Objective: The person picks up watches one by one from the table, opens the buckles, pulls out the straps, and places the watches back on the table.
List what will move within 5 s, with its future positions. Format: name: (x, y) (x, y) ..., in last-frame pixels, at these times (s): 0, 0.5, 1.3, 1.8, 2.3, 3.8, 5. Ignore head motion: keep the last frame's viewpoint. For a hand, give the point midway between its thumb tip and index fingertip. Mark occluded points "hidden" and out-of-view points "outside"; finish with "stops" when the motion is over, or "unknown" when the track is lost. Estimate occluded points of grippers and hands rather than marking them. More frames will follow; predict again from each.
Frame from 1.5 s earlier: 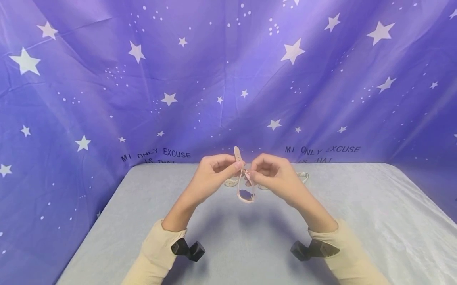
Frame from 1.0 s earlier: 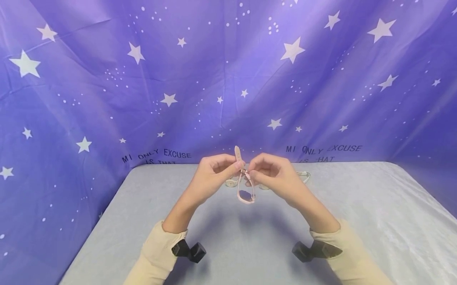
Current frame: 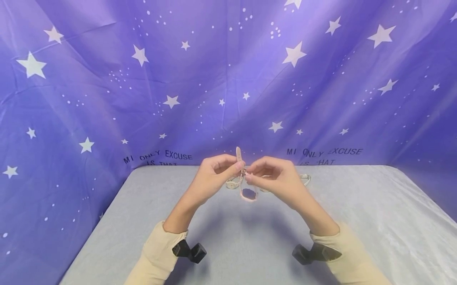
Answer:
right hand: (251, 177) (252, 177) (252, 172) (253, 172) stops

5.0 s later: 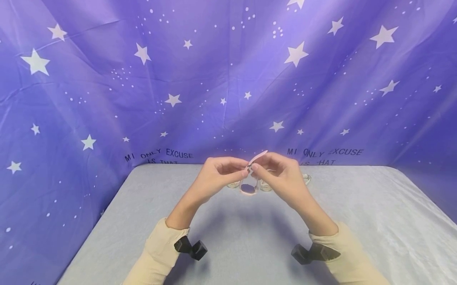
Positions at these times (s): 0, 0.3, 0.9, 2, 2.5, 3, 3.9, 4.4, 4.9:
pink wristwatch: (248, 183) (248, 183) (249, 184) (247, 183) (248, 176) (245, 171) (244, 169) (243, 169) (232, 166)
left hand: (252, 171) (251, 169) (252, 169) (250, 171) (249, 165) (244, 159) (241, 154) (236, 151) (222, 144)
right hand: (255, 168) (254, 169) (254, 170) (253, 170) (253, 162) (253, 156) (257, 153) (260, 150) (254, 143)

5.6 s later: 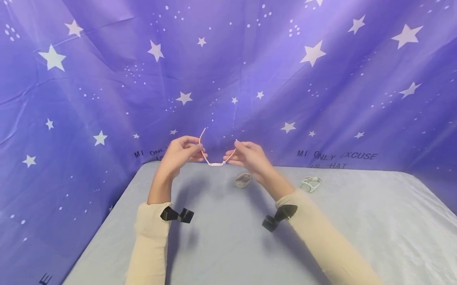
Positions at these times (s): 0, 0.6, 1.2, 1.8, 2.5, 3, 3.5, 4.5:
pink wristwatch: (216, 163) (207, 177) (205, 185) (204, 184) stops
left hand: (204, 145) (198, 164) (197, 170) (199, 175) (200, 175) (201, 174) (201, 175) (201, 159)
right hand: (236, 145) (225, 162) (218, 170) stops

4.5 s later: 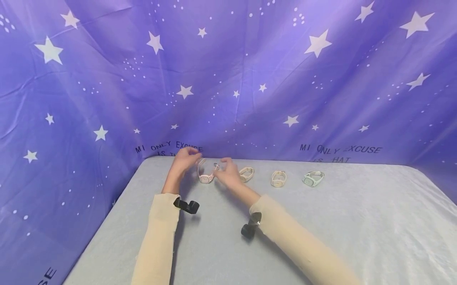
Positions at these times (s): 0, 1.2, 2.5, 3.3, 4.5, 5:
left hand: (202, 154) (242, 171) (243, 179) stops
right hand: (220, 167) (254, 167) (255, 176) stops

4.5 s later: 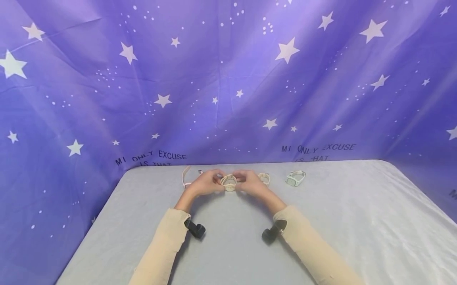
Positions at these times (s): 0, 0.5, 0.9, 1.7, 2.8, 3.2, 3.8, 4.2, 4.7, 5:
cream wristwatch: (228, 183) (229, 183) (229, 183) (229, 183) (230, 176) (230, 172) (230, 172) (230, 171) (231, 167) (230, 165)
left hand: (228, 185) (227, 185) (227, 186) (228, 185) (228, 175) (228, 172) (229, 169) (230, 171) (230, 168) (228, 165)
right hand: (237, 182) (236, 183) (236, 183) (237, 182) (236, 174) (238, 172) (239, 169) (238, 169) (239, 164) (238, 161)

